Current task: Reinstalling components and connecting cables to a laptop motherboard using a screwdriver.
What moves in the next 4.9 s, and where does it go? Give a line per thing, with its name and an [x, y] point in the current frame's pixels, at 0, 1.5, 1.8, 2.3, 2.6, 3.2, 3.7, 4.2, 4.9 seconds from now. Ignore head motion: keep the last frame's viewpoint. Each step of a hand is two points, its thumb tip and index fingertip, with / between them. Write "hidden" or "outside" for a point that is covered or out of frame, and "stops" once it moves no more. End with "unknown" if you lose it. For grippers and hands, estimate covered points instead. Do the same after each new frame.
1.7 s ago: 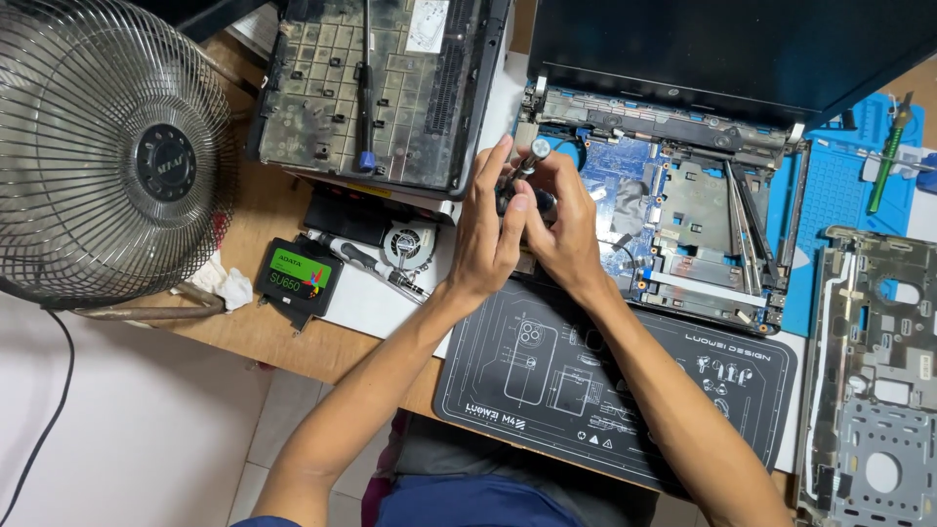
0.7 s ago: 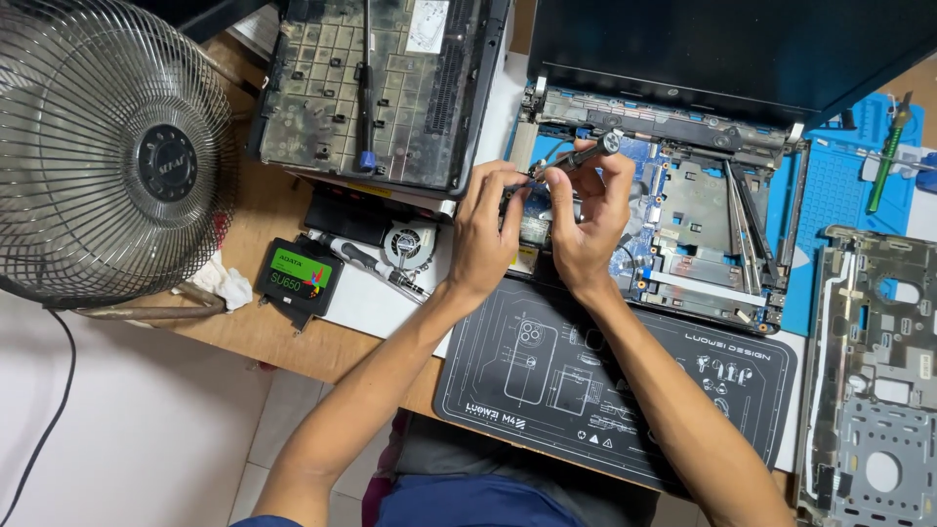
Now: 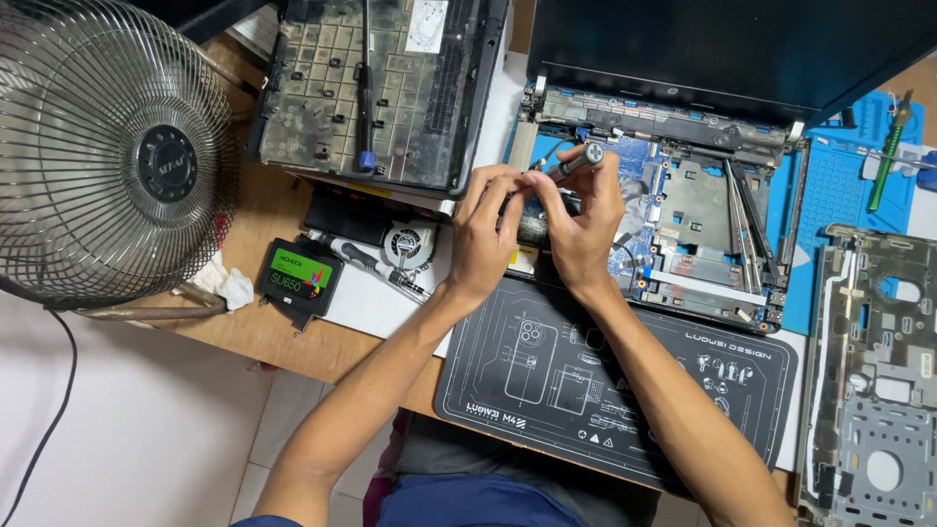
black precision screwdriver with silver cap: [567, 167] [572, 153] [564, 194] [522, 228] [525, 230] [518, 229] [522, 226] [516, 231] [514, 231]
left hand: [525, 188]/[529, 193] [509, 185]/[528, 165] [491, 195]/[523, 175] [487, 217]/[529, 184] [491, 212]/[533, 189] [506, 238]/[527, 193] [512, 242]/[539, 193] stops
right hand: [533, 170]/[561, 155] [554, 167]/[568, 140] [547, 206]/[581, 164] [523, 236]/[541, 206] [522, 239]/[544, 212] [513, 240]/[525, 210] [514, 245]/[527, 215] [515, 243]/[518, 214] [508, 246]/[520, 212]

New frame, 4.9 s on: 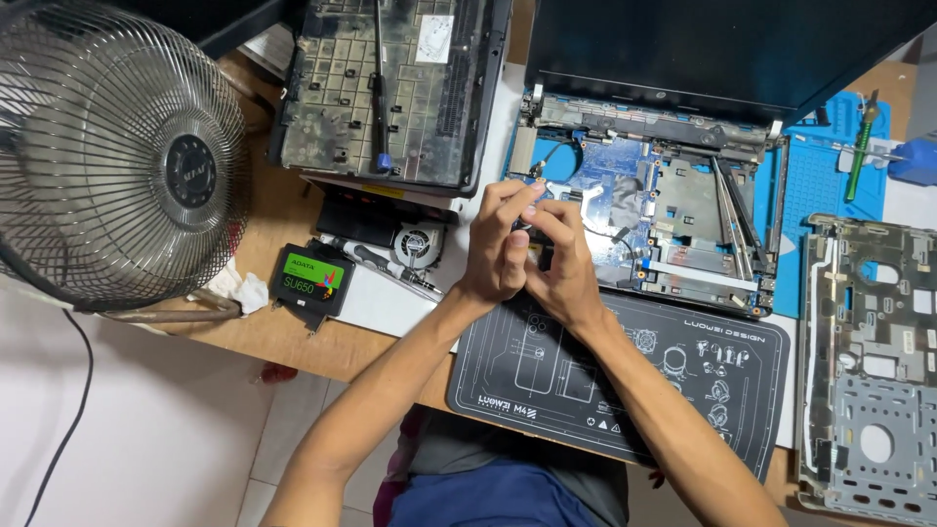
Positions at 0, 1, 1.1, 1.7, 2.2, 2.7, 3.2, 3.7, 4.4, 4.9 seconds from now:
left hand: [517, 232]/[541, 187] [519, 236]/[544, 189] [519, 236]/[545, 187] [518, 234]/[545, 185] [522, 235]/[547, 184] [524, 236]/[548, 184] [520, 235]/[546, 182] [518, 236]/[545, 181] [510, 230]/[531, 170] [508, 224]/[526, 167]

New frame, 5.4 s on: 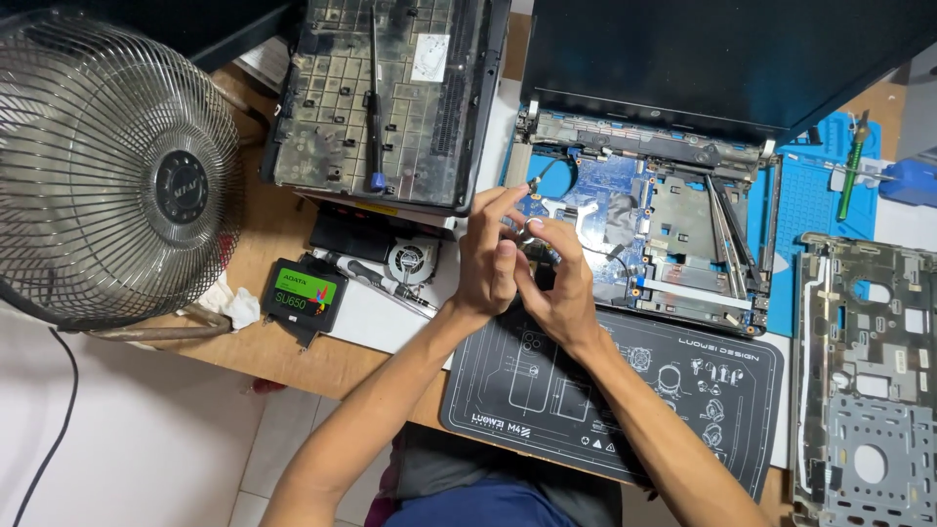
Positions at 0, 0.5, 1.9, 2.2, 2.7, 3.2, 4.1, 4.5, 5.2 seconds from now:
black precision screwdriver with silver cap: [526, 237] [526, 235] [522, 240] [522, 239] [526, 233] [527, 236] [595, 246] stops
left hand: [506, 245]/[524, 188] [508, 246]/[525, 190] [506, 244]/[524, 189] [506, 244]/[522, 188] [507, 246]/[525, 191] [507, 244]/[524, 190] [533, 222]/[550, 204] [538, 227]/[553, 218] [546, 223]/[549, 216]
right hand: [515, 254]/[534, 220] [520, 254]/[538, 224] [517, 254]/[533, 224] [515, 256]/[532, 226] [513, 253]/[538, 216] [525, 253]/[541, 222] [573, 245]/[601, 231] [573, 241]/[602, 229] [581, 236]/[600, 224]

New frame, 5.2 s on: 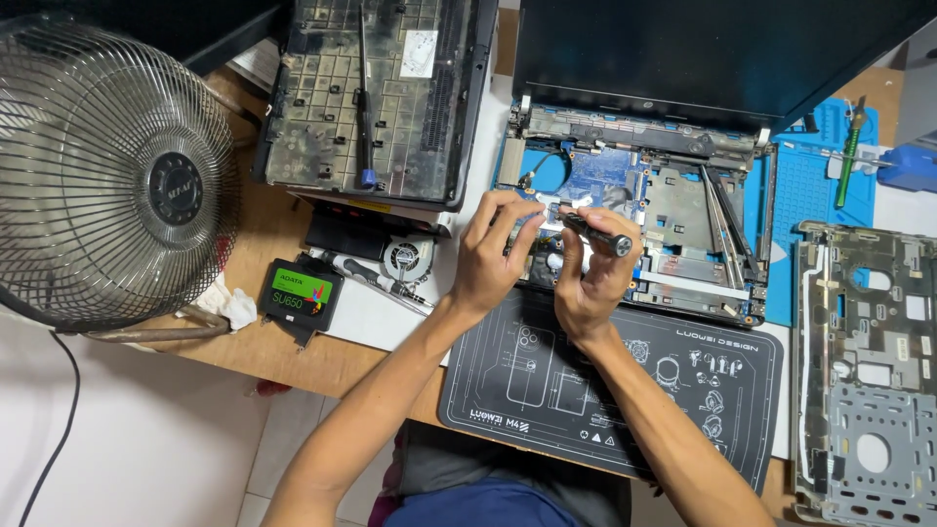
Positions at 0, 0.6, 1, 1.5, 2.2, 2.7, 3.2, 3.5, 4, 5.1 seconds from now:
left hand: [538, 215]/[541, 209] [544, 219]/[549, 210] [543, 223]/[547, 211] [541, 221]/[549, 212] [547, 225]/[551, 215] [547, 225]/[553, 214] [526, 222]/[541, 190] [533, 230]/[541, 195] [534, 229]/[542, 197] [538, 228]/[542, 217]

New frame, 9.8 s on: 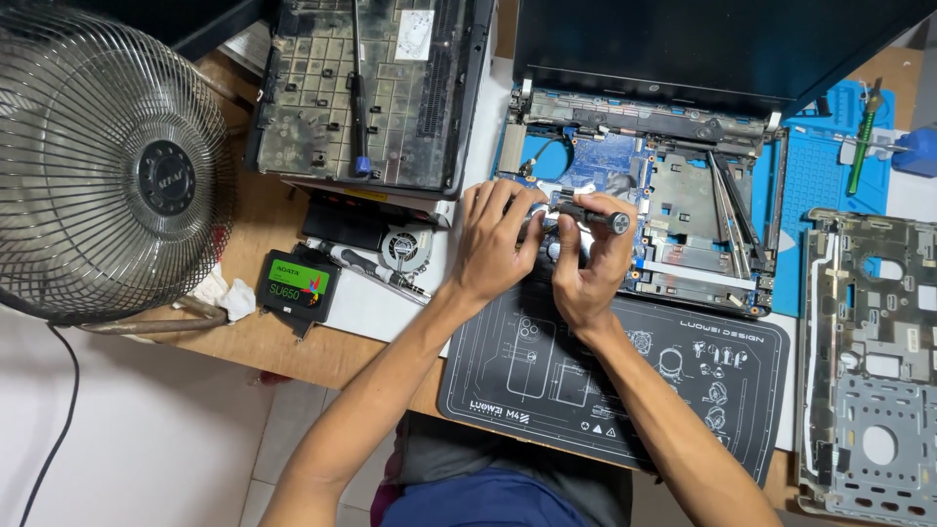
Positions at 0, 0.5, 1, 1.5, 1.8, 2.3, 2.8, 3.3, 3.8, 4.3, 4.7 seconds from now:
black precision screwdriver with silver cap: [587, 214] [589, 216] [591, 217] [589, 217] [591, 221] [523, 290] [695, 292] [854, 312] [881, 310] [845, 292] [824, 291]
left hand: [540, 213]/[546, 203] [538, 211]/[544, 203] [539, 211]/[544, 204] [540, 212]/[543, 204] [539, 212]/[543, 207] [543, 216]/[546, 212] [545, 219]/[550, 218] [592, 253]/[600, 243] [746, 295]/[752, 274] [762, 312]/[763, 275] [754, 309]/[754, 273]
right hand: [572, 215]/[586, 197] [575, 217]/[590, 198] [573, 219]/[589, 200] [571, 218]/[588, 200] [572, 222]/[590, 204] [510, 296]/[508, 278] [667, 275]/[694, 271] [831, 304]/[867, 301] [854, 305]/[936, 319] [816, 291]/[892, 292] [795, 274]/[871, 299]

